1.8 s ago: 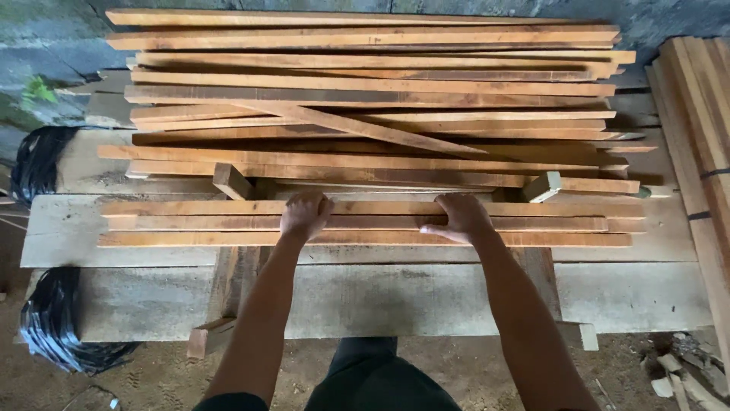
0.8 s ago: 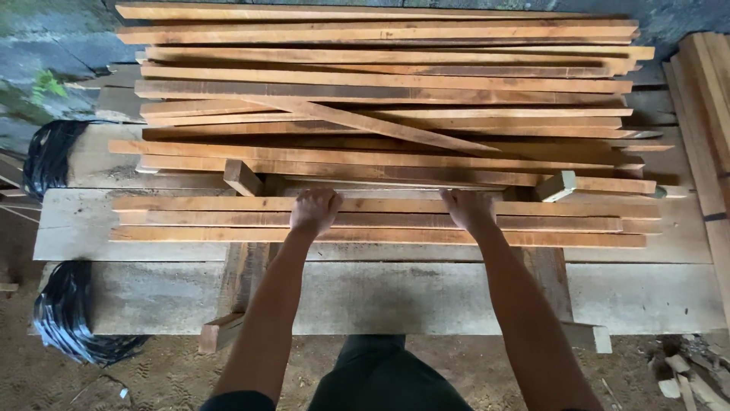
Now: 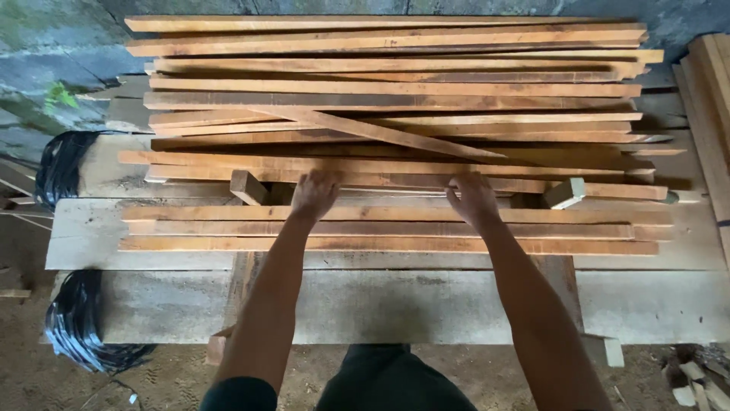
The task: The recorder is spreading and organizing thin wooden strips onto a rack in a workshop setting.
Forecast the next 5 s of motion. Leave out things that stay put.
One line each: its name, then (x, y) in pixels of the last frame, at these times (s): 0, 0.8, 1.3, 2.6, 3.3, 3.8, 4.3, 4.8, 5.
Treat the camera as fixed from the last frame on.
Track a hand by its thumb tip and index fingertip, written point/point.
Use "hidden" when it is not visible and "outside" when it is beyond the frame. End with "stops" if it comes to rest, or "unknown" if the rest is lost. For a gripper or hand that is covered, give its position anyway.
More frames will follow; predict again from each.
orange wooden strip with dark mark: (387, 41) (387, 41) (387, 41) outside outside outside (326, 97) (341, 184) (343, 209)
left hand: (340, 183)/(336, 183) (331, 167)/(323, 150) (313, 112)/(308, 98) (309, 28)/(293, 6) (290, 26)/(286, 25) (292, 79)/(285, 60) (303, 160)/(278, 142) (307, 202)/(286, 185) (310, 216)/(291, 204)
right hand: (448, 188)/(452, 184) (432, 170)/(446, 151) (459, 117)/(467, 98) (454, 12)/outside (467, 24)/(477, 16) (473, 93)/(480, 69) (464, 150)/(476, 128) (459, 193)/(475, 172) (458, 207)/(472, 189)

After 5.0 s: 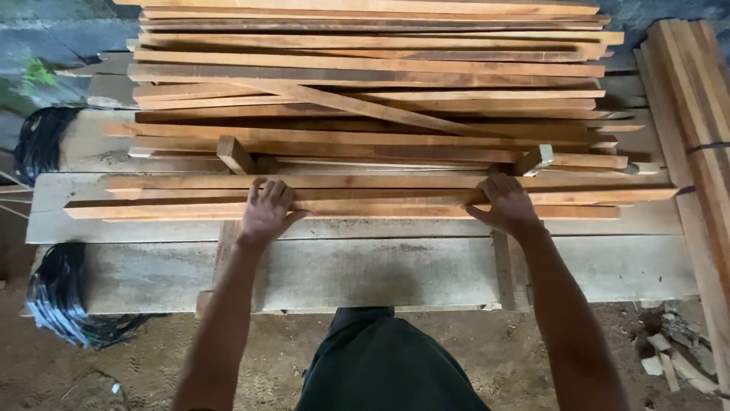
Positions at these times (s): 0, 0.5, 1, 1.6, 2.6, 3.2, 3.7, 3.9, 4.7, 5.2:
orange wooden strip with dark mark: (374, 203) (369, 213) (372, 217) (367, 213) (367, 207) (368, 209) (369, 210) (369, 213) (384, 216) (384, 216)
reddish-orange wooden strip: (347, 137) (347, 137) (347, 137) (347, 137) (347, 137) (347, 137) (347, 137) (347, 137) (347, 137) (360, 148)
left hand: (309, 210)/(290, 196) (307, 220)/(293, 205) (310, 226)/(291, 215) (317, 230)/(313, 189) (339, 219)/(328, 170) (339, 218)/(325, 173) (336, 176)/(324, 180) (331, 174)/(323, 184) (331, 164)/(325, 177) (335, 159)/(318, 133)
right hand: (464, 207)/(479, 189) (455, 225)/(466, 208) (452, 226)/(458, 213) (428, 223)/(430, 180) (403, 216)/(415, 169) (403, 220)/(417, 176) (411, 185)/(429, 185) (412, 188)/(428, 193) (414, 169)/(430, 184) (425, 159)/(443, 140)

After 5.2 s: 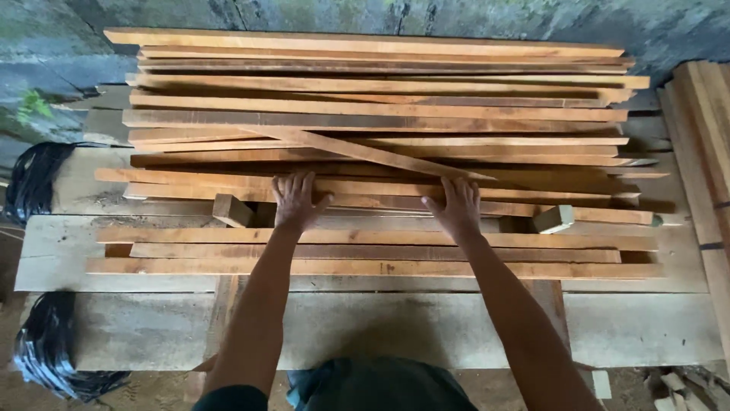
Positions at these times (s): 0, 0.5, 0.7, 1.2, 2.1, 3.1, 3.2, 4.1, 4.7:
long tan wooden strip: (365, 43) (365, 43) (365, 43) (365, 43) (365, 43) (379, 8) (380, 15) (388, 74) (378, 132)
reddish-orange wooden strip: (356, 186) (363, 187) (362, 186) (365, 170) (365, 163) stops
yellowish wooden strip: hidden hidden hidden hidden hidden hidden hidden (401, 60) (371, 115)
left hand: (330, 198)/(312, 172) (325, 190)/(319, 179) (327, 190)/(319, 179) (316, 178)/(306, 173) (319, 142)/(317, 140) (326, 35)/(309, 16) (331, 36)/(311, 28) (340, 37)/(321, 39) (331, 121)/(313, 87)
right hand: (424, 200)/(443, 179) (433, 200)/(448, 186) (429, 199)/(448, 187) (448, 185)/(465, 180) (447, 148)/(454, 153) (458, 38)/(472, 20) (456, 38)/(472, 27) (448, 37)/(473, 56) (430, 146)/(456, 106)

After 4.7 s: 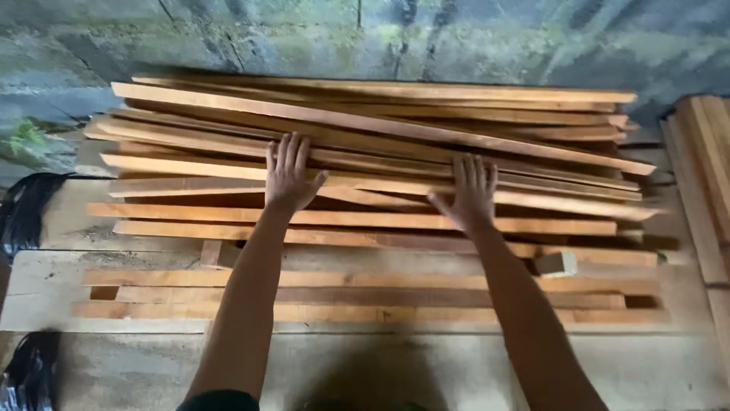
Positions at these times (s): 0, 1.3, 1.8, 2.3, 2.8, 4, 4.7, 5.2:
long tan wooden strip: (376, 183) (371, 183) (370, 190) (367, 188) (374, 191) (364, 264) (373, 273) (372, 274)
yellowish wooden strip: (367, 161) (355, 178) stops
light brown wooden strip: (376, 147) (368, 170) stops
left hand: (326, 174)/(307, 140) (309, 184)/(302, 164) (311, 194)/(299, 173) (307, 191)/(284, 177) (281, 202)/(268, 172) (291, 279)/(269, 262) (298, 287)/(286, 265) (289, 284)/(285, 269)
right hand: (431, 196)/(456, 156) (431, 200)/(447, 188) (437, 199)/(452, 186) (451, 201)/(461, 187) (461, 204)/(479, 185) (466, 274)/(474, 255) (455, 283)/(457, 263) (449, 286)/(453, 269)

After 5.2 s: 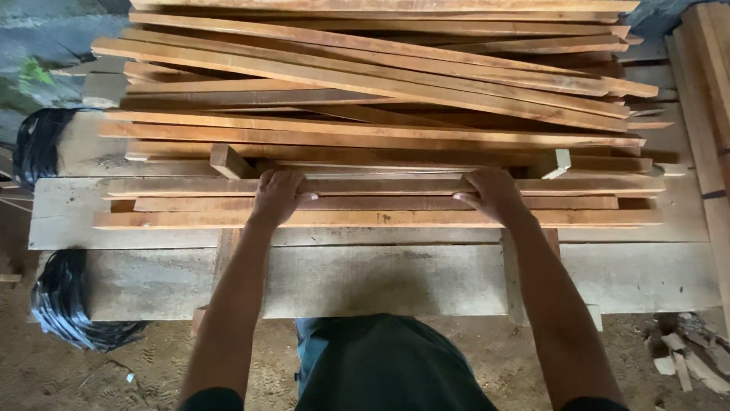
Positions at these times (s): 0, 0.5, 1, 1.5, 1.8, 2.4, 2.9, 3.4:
long tan wooden strip: (386, 186) (384, 198) (383, 197) (381, 201) stops
left hand: (306, 194)/(303, 180) (344, 212)/(323, 199) (338, 195)/(323, 195) (342, 192)/(325, 201) (324, 171)/(316, 193) (319, 179)/(309, 189) (323, 181)/(314, 189) (321, 178)/(316, 184)
right hand: (461, 196)/(466, 180) (436, 210)/(453, 200) (441, 197)/(456, 203) (440, 198)/(455, 204) (447, 177)/(454, 186) (451, 174)/(463, 181) (452, 175)/(461, 184) (453, 176)/(463, 187)

